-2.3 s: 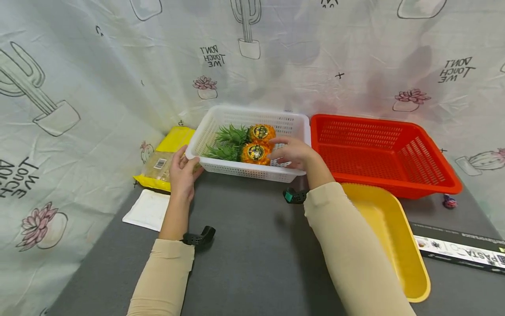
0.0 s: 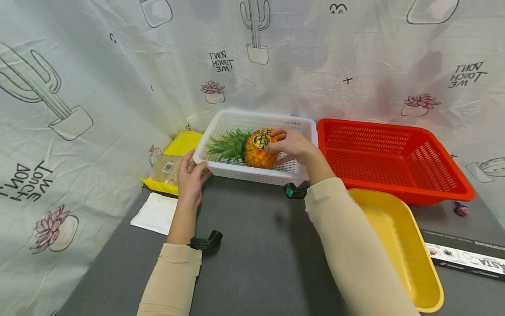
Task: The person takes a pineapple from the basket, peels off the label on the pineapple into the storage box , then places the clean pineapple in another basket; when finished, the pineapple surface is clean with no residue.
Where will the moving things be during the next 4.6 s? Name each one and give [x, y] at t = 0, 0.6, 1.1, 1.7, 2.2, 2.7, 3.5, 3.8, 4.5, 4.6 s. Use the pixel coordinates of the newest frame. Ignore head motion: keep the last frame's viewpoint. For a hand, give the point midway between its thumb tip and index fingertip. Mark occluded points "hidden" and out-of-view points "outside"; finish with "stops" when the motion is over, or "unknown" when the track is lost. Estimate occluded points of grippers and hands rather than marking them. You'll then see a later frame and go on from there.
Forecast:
small pineapple with green crown: [252, 152] [259, 147] [268, 158] [284, 188] [282, 202] [283, 207] stops
round black and yellow label sticker: [263, 140] [273, 135] [285, 148] [301, 177] [299, 191] [299, 199] stops
left hand: [196, 155] [196, 155] [197, 154] [197, 155] [197, 155] [197, 155] [196, 154] [196, 149] [283, 197] [285, 200]
right hand: [266, 143] [277, 139] [288, 151] [305, 180] [302, 195] [302, 202] stops

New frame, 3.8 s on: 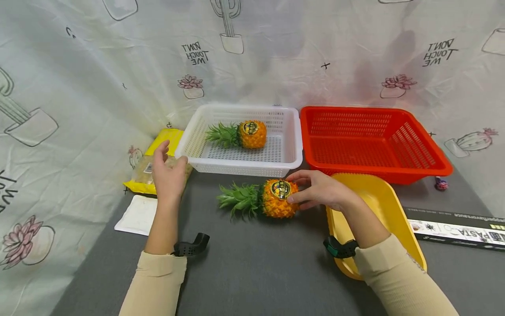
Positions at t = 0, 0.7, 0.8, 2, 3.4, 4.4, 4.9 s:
round black and yellow label sticker: [281, 190] [280, 192] [280, 192] [278, 196] [311, 192] [344, 203] [340, 208]
left hand: [174, 147] [266, 190] [268, 193] [269, 198] [268, 198] unknown
right hand: [285, 192] [285, 192] [284, 192] [280, 191] [315, 185] [346, 196] [338, 201]

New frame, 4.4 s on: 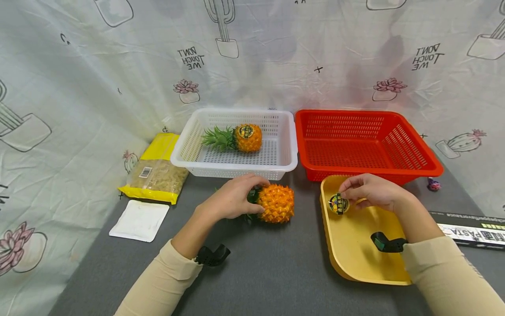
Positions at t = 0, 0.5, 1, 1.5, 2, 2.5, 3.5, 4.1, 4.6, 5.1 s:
small pineapple with green crown: hidden hidden [267, 203] [267, 204] [267, 204] [267, 204] [266, 203] [270, 208] [283, 210] [312, 181]
right hand: [341, 197] [334, 202] [335, 204] [313, 189] [291, 187] [277, 195] [273, 200] [281, 204] [295, 204] [327, 174]

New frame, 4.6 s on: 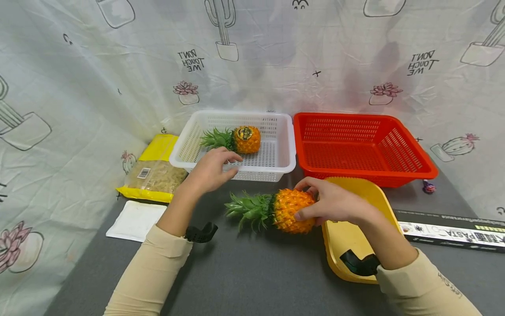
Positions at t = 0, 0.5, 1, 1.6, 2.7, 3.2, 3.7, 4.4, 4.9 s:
small pineapple with green crown: [281, 211] [311, 182] [338, 153] [359, 134] [352, 143] stops
right hand: [294, 205] [325, 176] [358, 146] [376, 126] [368, 136] [369, 141] [369, 130] [366, 123] [341, 102]

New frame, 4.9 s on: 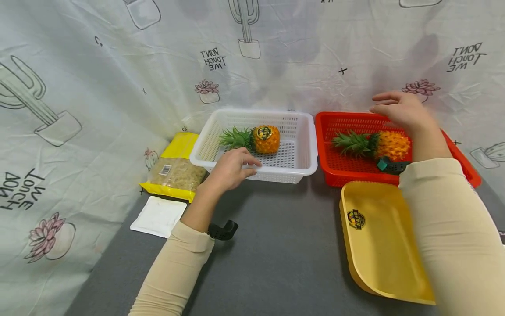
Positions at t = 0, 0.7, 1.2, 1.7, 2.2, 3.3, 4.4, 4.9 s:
small pineapple with green crown: [257, 140] [257, 140] [257, 140] [257, 140] [257, 140] [257, 138] [260, 136] [262, 124]
right hand: [370, 100] [315, 106] [287, 119] [278, 128] [273, 134] [270, 135] [272, 131] [276, 119]

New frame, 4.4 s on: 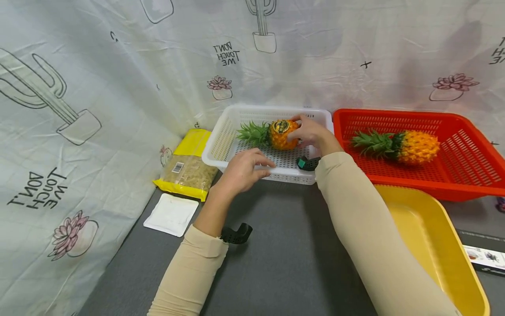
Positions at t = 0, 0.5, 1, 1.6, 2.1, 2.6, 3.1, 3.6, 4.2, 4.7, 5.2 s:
small pineapple with green crown: [274, 135] [277, 123] [282, 119] [292, 125] [302, 156] [313, 185] [312, 202] [307, 210] [304, 218] [305, 218] [308, 220]
right hand: [287, 130] [291, 117] [296, 110] [312, 116] [328, 145] [338, 176] [334, 192] [327, 202] [322, 211] stops

